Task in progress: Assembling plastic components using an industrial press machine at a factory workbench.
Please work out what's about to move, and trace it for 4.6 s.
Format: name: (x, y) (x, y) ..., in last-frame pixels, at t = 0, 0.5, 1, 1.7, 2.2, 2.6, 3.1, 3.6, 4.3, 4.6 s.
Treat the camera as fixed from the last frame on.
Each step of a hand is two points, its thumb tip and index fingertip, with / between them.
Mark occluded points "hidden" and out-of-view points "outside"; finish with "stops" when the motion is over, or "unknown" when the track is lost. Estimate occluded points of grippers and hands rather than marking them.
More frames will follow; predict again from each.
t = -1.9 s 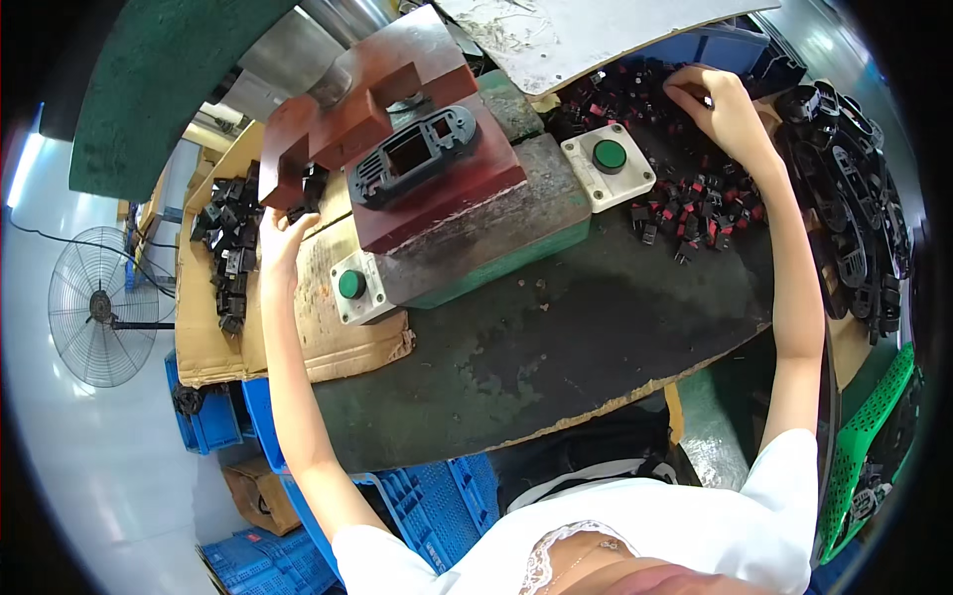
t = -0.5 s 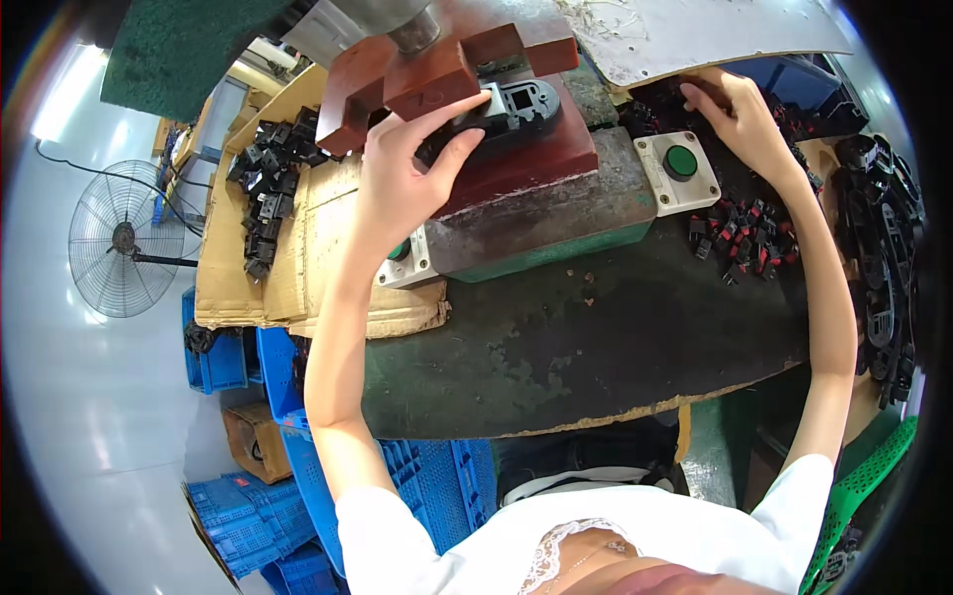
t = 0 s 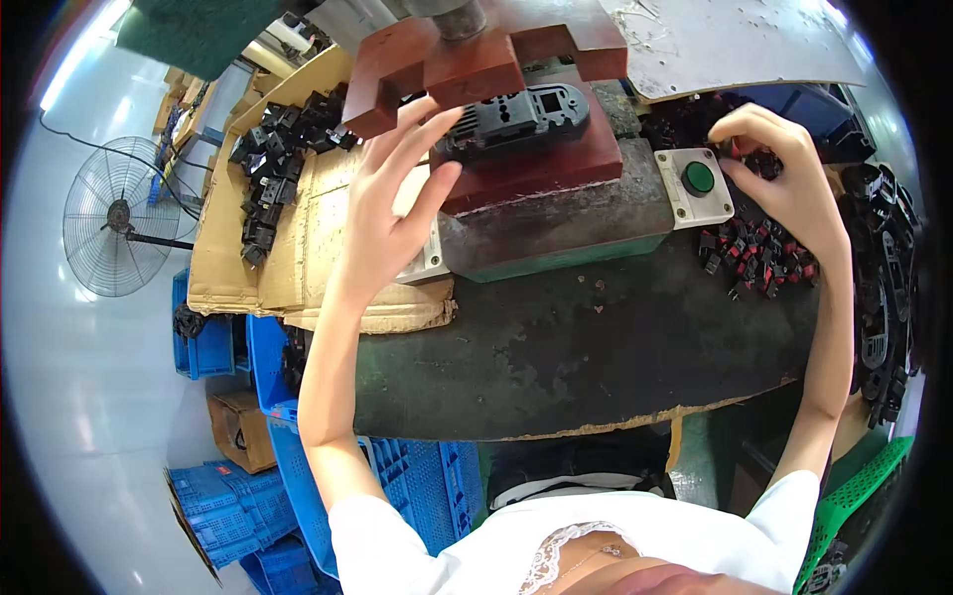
red rocker switch: (730, 146) (559, 104) (549, 108) hidden hidden hidden hidden hidden (568, 100) (568, 100)
left hand: (455, 168)/(459, 118) (415, 254)/(406, 235) (419, 270)/(415, 254) (411, 268)/(411, 260) (416, 259)/(409, 255) (403, 257)/(399, 249) (410, 254)/(411, 248) (411, 252)/(411, 248) (415, 254)/(416, 235) (400, 261)/(400, 241)
right hand: (733, 163)/(725, 139) (583, 106)/(589, 81) (578, 110)/(572, 79) (719, 194)/(711, 175) (710, 188)/(704, 169) (737, 182)/(739, 116) (717, 208)/(733, 198) (713, 202)/(711, 179) unknown

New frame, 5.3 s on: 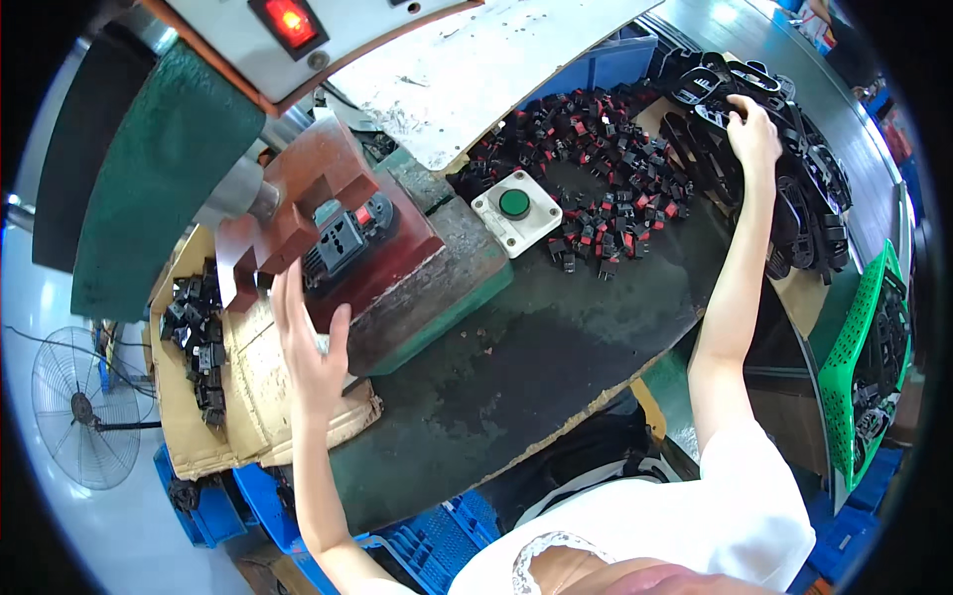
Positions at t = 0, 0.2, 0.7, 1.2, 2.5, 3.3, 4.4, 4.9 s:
black oval plastic housing: (343, 241) (345, 239) (347, 268) (262, 448) hidden hidden hidden hidden
black oval plastic housing: hidden hidden (716, 93) (563, 132) (342, 240) stops
black socket insert: (340, 239) (341, 237) (343, 274) (259, 453) hidden hidden hidden hidden
black socket insert: hidden hidden hidden hidden (255, 287) (279, 267) (334, 236) (329, 234)
red rocker switch: (365, 216) (362, 214) (367, 256) (245, 439) hidden hidden hidden hidden
left hand: (342, 304)/(299, 260) (357, 271)/(328, 234) (367, 290)/(322, 245) (285, 446)/(252, 442) (248, 301)/(245, 280) (285, 283)/(268, 259) (346, 253)/(313, 228) (349, 253)/(313, 224)
right hand: (733, 111)/(733, 99) (715, 110)/(727, 103) (724, 106)/(729, 103) (591, 147)/(588, 124) (498, 169)/(483, 147) (578, 147)/(573, 136) (562, 130)/(540, 123) (556, 121)/(536, 116)

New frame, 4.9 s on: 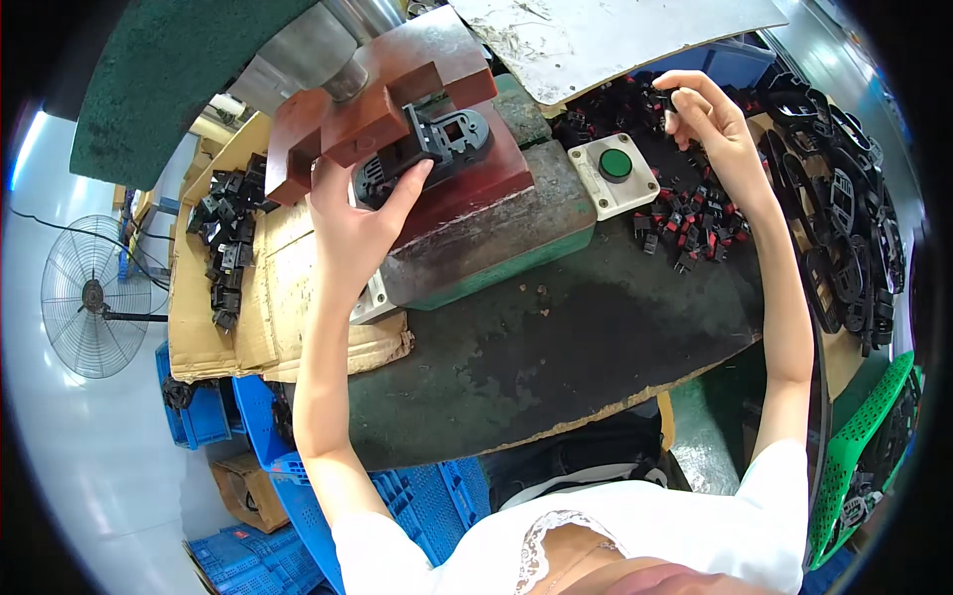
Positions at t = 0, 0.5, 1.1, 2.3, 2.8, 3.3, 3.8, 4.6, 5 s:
red rocker switch: (664, 100) (662, 107) (647, 124) (470, 109) hidden hidden hidden (458, 120) (458, 120)
left hand: (424, 170)/(390, 130) (415, 166)/(382, 131) (425, 168)/(415, 137) (386, 267)/(376, 265) (393, 258)/(385, 256) (395, 231)/(384, 216) (393, 253)/(385, 238) (374, 282)/(366, 304) (378, 312)/(371, 318)
right hand: (673, 99)/(652, 87) (661, 124)/(647, 94) (653, 144)/(656, 122) (496, 109)/(496, 87) (522, 86)/(509, 77) (621, 146)/(608, 140) (579, 172)/(564, 153) (593, 166)/(650, 175) (582, 183)/(629, 193)

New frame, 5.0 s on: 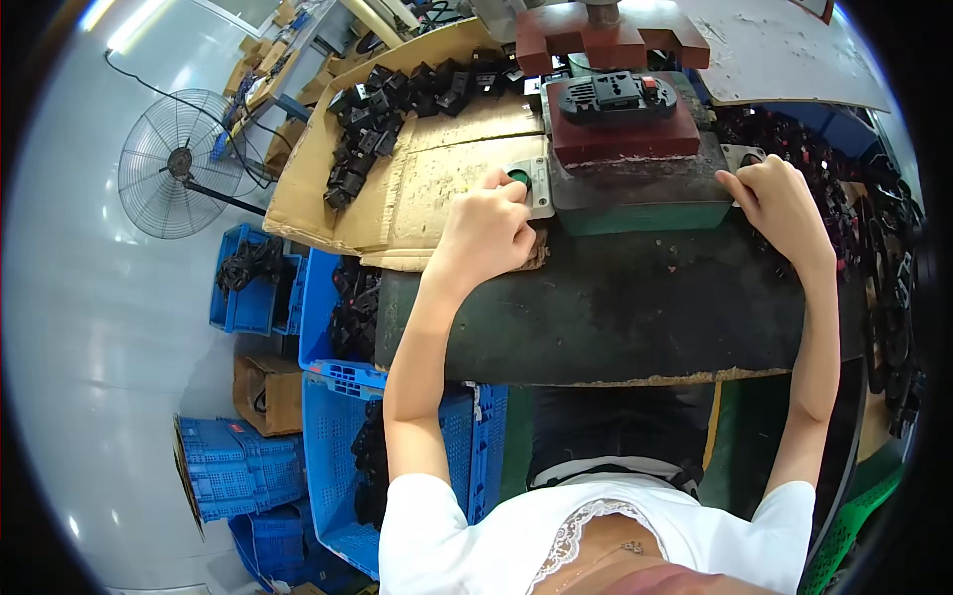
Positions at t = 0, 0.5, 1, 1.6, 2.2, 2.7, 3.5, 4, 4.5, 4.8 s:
black oval plastic housing: (616, 98) (616, 98) (616, 98) (616, 98) (619, 95) (578, 125) (507, 171) (351, 250) hidden hidden
black oval plastic housing: hidden hidden hidden hidden hidden (884, 183) (886, 168) (805, 115) (649, 179) (528, 213)
black socket insert: (616, 91) (616, 91) (616, 91) (616, 91) (621, 93) (579, 125) (507, 172) (349, 251) hidden hidden
red rocker switch: (649, 85) (649, 85) (649, 85) (649, 85) (655, 91) (618, 121) (552, 159) (372, 228) hidden hidden
left hand: (521, 222)/(512, 226) (523, 231)/(510, 226) (520, 233)/(507, 223) (575, 186)/(570, 160) (595, 125)/(579, 73) (558, 163)/(538, 97) (492, 217)/(460, 146) (363, 278)/(326, 239) (366, 305)/(330, 261) (481, 297)/(447, 161)
right hand: (725, 173)/(756, 196) (717, 165)/(749, 185) (716, 169)/(755, 176) (722, 176)/(757, 182) (848, 105)/(846, 114) (873, 197)/(890, 198) unknown

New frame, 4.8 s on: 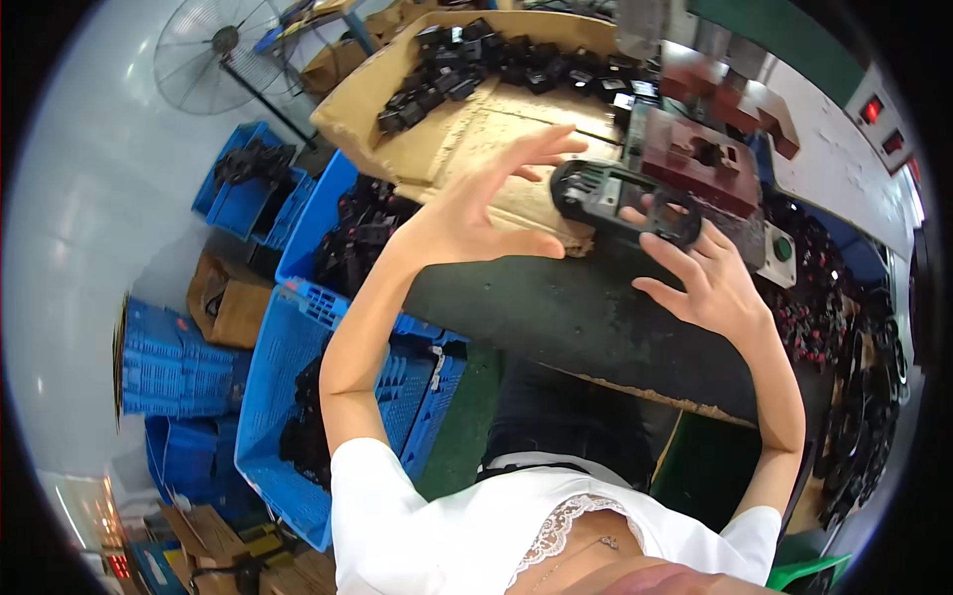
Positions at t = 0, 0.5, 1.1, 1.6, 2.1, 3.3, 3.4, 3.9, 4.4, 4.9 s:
black oval plastic housing: (625, 204) (677, 139) (707, 143) stops
black socket insert: hidden hidden hidden hidden hidden (474, 59) (503, 50) (562, 57) (685, 119) (704, 133)
left hand: (561, 258)/(574, 128) (646, 164)/(647, 110) (672, 152)/(679, 116) (672, 160)/(669, 120) (544, 69)/(537, 64) (483, 68)/(474, 60) (488, 56)/(486, 53) (546, 57)/(554, 48) (675, 128)/(668, 102) (690, 147)/(697, 121)
right hand: (645, 281)/(646, 239) (777, 255)/(776, 250) (818, 256)/(818, 250) (805, 259)/(806, 246) (801, 266)/(805, 250) (827, 234)/(823, 221) (824, 237)/(822, 223) (810, 235)/(814, 215) (806, 237)/(812, 203) (802, 239)/(808, 202)

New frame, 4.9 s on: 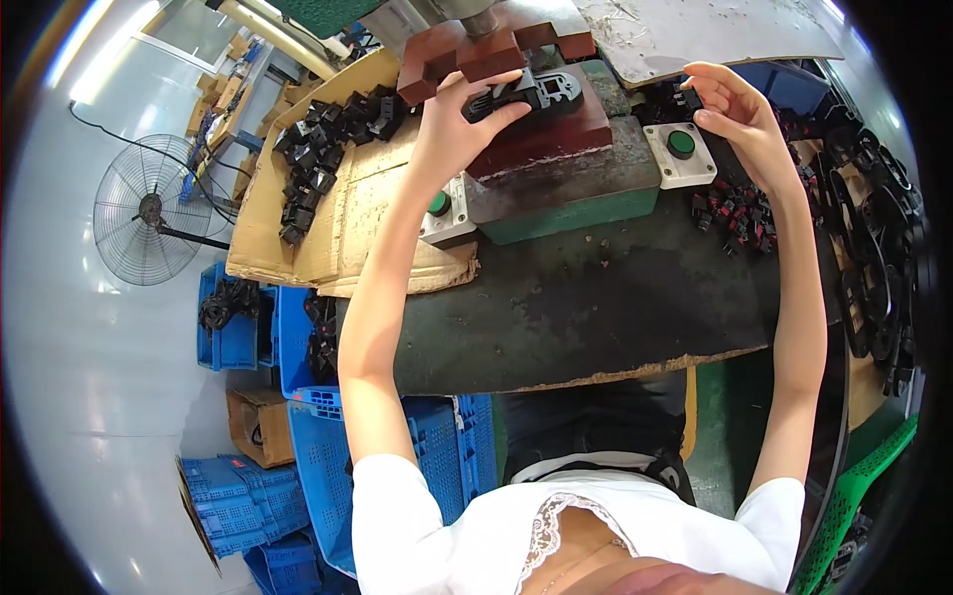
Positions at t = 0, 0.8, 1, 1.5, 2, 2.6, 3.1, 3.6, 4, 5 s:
black oval plastic housing: (524, 100) (524, 100) (524, 100) (524, 100) (524, 100) (524, 100) (524, 100) (524, 100) (524, 100) (509, 117)
black socket insert: (511, 89) (520, 95) (520, 95) (520, 95) (520, 95) (520, 95) (520, 95) (520, 95) (516, 101) (505, 117)
red rocker switch: (689, 95) (653, 107) (611, 70) (562, 76) (564, 76) (560, 81) (560, 81) (560, 81) (556, 87) (543, 106)
left hand: (518, 108)/(510, 77) (457, 165)/(449, 147) (450, 196)/(446, 184) (461, 207)/(456, 205) (455, 199)/(442, 204) (456, 204)/(446, 204) (450, 202)/(445, 194) (452, 203)/(445, 193) (451, 197)/(441, 195) (508, 146)/(481, 88)
right hand: (698, 117)/(682, 71) (666, 121)/(665, 98) (628, 91)/(625, 70) (576, 86)/(568, 74) (575, 85)/(565, 73) (702, 159)/(694, 139) (694, 156)/(693, 137) (694, 156)/(693, 139) (691, 155)/(689, 138) (841, 194)/(857, 189)

